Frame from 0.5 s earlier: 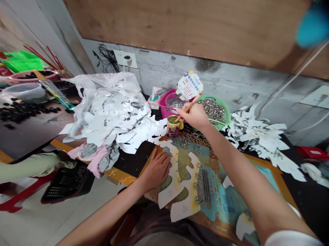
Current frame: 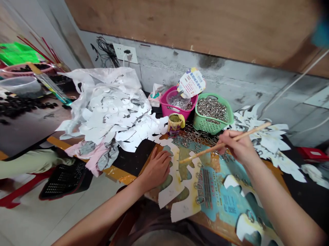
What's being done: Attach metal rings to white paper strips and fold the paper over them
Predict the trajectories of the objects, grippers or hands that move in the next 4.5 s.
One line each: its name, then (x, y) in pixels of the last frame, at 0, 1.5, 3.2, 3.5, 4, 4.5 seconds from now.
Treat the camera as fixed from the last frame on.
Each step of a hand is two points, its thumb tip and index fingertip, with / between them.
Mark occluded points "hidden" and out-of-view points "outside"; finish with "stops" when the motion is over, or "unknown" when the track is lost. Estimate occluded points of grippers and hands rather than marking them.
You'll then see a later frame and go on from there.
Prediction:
long wooden glue brush: (225, 143) (214, 156) hidden (244, 207) (253, 223) (255, 232)
small metal ring: hidden hidden (176, 170) (175, 173) (173, 179) (174, 179)
left hand: (168, 165)/(173, 161) (168, 165)/(173, 161) (180, 170)/(180, 174) (176, 172)/(175, 176) (171, 178)/(171, 184) (172, 179)/(172, 184)
right hand: (218, 136)/(220, 143) (211, 153)/(207, 150) unknown

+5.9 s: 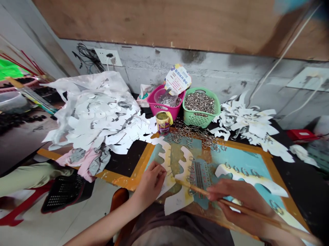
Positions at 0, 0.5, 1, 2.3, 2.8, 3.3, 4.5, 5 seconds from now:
long wooden glue brush: (242, 209) (245, 214) (245, 214) hidden hidden (268, 200) hidden hidden
small metal ring: hidden hidden hidden hidden (175, 147) (171, 164) stops
left hand: (166, 171)/(166, 177) (170, 168)/(171, 173) (170, 171)/(172, 176) (173, 139)/(171, 139) (174, 147)/(175, 149) (167, 163)/(166, 169) (198, 138)/(195, 137) (202, 140)/(203, 142)

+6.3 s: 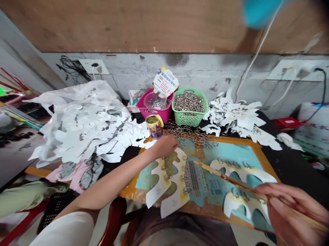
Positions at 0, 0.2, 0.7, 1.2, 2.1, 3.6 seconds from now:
small metal ring: hidden hidden hidden hidden (201, 143) (165, 149)
left hand: (174, 147)/(175, 150) (182, 145)/(183, 146) (200, 143)/(198, 143) (181, 141)/(183, 140) (197, 146)/(196, 148) (163, 151)/(166, 149)

